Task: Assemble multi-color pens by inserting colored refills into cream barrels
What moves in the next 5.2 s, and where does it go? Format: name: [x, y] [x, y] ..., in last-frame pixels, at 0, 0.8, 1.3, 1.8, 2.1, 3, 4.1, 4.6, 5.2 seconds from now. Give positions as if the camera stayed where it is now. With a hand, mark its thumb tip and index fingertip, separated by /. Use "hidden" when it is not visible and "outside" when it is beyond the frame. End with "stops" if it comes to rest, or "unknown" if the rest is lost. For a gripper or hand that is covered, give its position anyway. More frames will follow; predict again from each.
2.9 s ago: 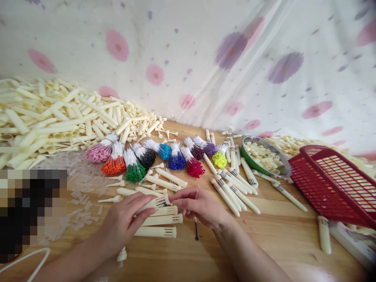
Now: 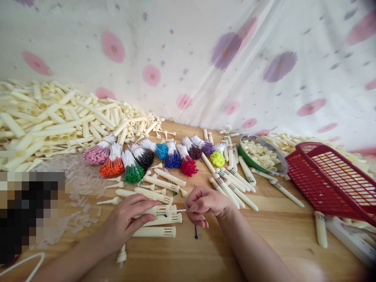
magenta-tipped pen refill: [181, 211] [167, 202] hidden hidden hidden hidden hidden hidden hidden
left hand: [153, 215]/[159, 204] [151, 209]/[156, 199] [152, 208]/[157, 199] [152, 208]/[157, 199] [153, 209]/[158, 200] [155, 216]/[162, 212] [153, 213]/[160, 204] [150, 210]/[157, 199] [156, 210]/[161, 202]
right hand: [192, 210]/[203, 212] [173, 199]/[169, 202] [172, 202]/[166, 200] [168, 197]/[171, 205] [168, 199]/[172, 208] [175, 212]/[169, 219] [174, 210]/[165, 214] [169, 208]/[163, 209] [171, 205]/[164, 207]

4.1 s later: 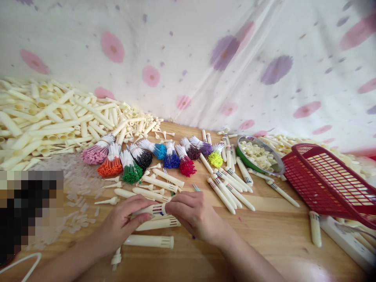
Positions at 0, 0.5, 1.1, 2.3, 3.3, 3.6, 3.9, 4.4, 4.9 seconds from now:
cream slotted pen barrel: [150, 210] [151, 207] [152, 208] [143, 203] [142, 202] [141, 202] [143, 201] [149, 207] [151, 209]
brown-tipped pen refill: hidden hidden hidden hidden hidden [198, 162] [195, 186] [179, 203] [176, 205]
left hand: [151, 213]/[158, 204] [148, 210]/[155, 199] [154, 210]/[159, 202] [148, 203]/[146, 199] [147, 204]/[146, 199] [146, 203]/[146, 199] [146, 204]/[144, 198] [150, 210]/[151, 202] [151, 213]/[154, 204]
right hand: [172, 210]/[163, 214] [167, 208]/[161, 209] [169, 205]/[162, 207] [200, 153]/[199, 153] [201, 154]/[203, 159] [200, 156]/[203, 162] [204, 187]/[209, 192] [194, 201]/[199, 203] [190, 204]/[195, 206]

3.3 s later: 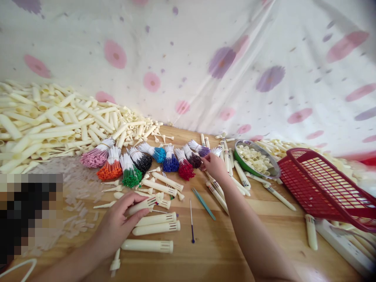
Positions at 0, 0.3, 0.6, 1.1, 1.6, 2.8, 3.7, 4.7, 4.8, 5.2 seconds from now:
cream slotted pen barrel: [142, 206] [141, 206] [143, 205] [149, 211] [151, 213] [149, 212] [151, 219] stops
brown-tipped pen refill: hidden [197, 166] [194, 189] [179, 206] [176, 209] hidden hidden hidden hidden hidden
left hand: [147, 208]/[146, 203] [146, 207]/[146, 202] [146, 208]/[144, 202] [150, 214]/[151, 206] [151, 217]/[154, 208] [152, 216]/[155, 209] [154, 224]/[158, 217] [154, 225]/[158, 218] [153, 225]/[158, 218] [153, 222]/[158, 214]
right hand: [200, 158]/[202, 162] [200, 160]/[202, 166] [204, 190]/[208, 196] [193, 205]/[199, 207] [190, 208]/[195, 209] [176, 211]/[168, 209] [180, 220]/[168, 216] [175, 219]/[167, 220] stops

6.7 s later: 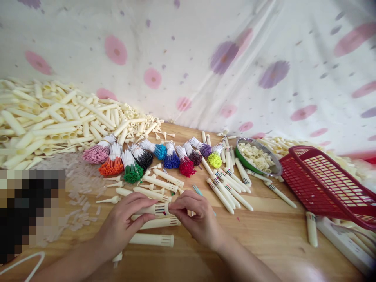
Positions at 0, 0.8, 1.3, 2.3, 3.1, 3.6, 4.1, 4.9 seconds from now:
cream slotted pen barrel: [153, 209] [153, 211] [153, 213] [154, 212] [149, 205] [143, 204] stops
left hand: [154, 213]/[158, 202] [154, 213]/[158, 203] [153, 215]/[157, 205] [153, 214]/[157, 204] [152, 208]/[150, 201] [149, 205]/[145, 203] stops
right hand: [172, 207]/[168, 212] [169, 218]/[166, 216] [174, 212]/[168, 219] [170, 217]/[166, 221] [168, 211]/[163, 207] [189, 174]/[187, 177] [210, 145]/[211, 147] [207, 154]/[207, 159]

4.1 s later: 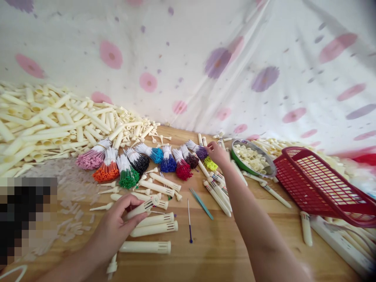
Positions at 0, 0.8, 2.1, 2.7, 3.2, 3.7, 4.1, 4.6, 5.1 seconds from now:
cream slotted pen barrel: [140, 209] [141, 210] [147, 216] [148, 219] [146, 215] [147, 220] [147, 219] [146, 217] [146, 214]
purple-tipped pen refill: hidden [201, 155] [175, 214] [166, 219] hidden hidden hidden hidden hidden
left hand: [146, 211]/[141, 209] [146, 212]/[141, 210] [146, 218]/[148, 214] [147, 220]/[150, 216] [147, 218]/[145, 214] [150, 227]/[150, 217] [150, 226]/[151, 218] [148, 218]/[149, 213] [146, 216]/[148, 210]
right hand: [207, 147]/[207, 149] [203, 157]/[203, 162] [181, 208]/[194, 218] [165, 213]/[176, 227] [174, 210]/[171, 209] [170, 217]/[161, 218] [169, 215]/[160, 219] [166, 215]/[159, 218] [160, 214]/[158, 216]

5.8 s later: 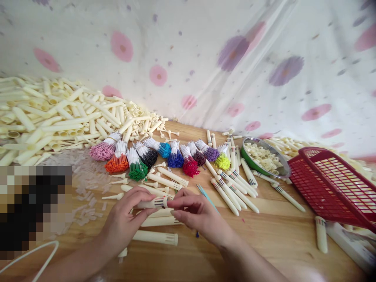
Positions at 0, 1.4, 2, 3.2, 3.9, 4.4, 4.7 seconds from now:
cream slotted pen barrel: [153, 204] [152, 201] [152, 201] [159, 209] [159, 210] [158, 206] [157, 201]
yellow-tipped pen refill: hidden [227, 157] [229, 165] [193, 221] [189, 222] [184, 211] [175, 198]
left hand: [154, 205]/[154, 201] [153, 204]/[149, 201] [153, 205]/[149, 202] [155, 209]/[162, 202] [156, 210]/[163, 203] [154, 206]/[161, 200] [153, 201]/[157, 195]
right hand: [171, 215]/[164, 208] [221, 159]/[220, 159] [226, 167]/[223, 168] [207, 231]/[215, 231] [203, 232]/[212, 232] [189, 214]/[195, 218] [180, 202]/[178, 202]

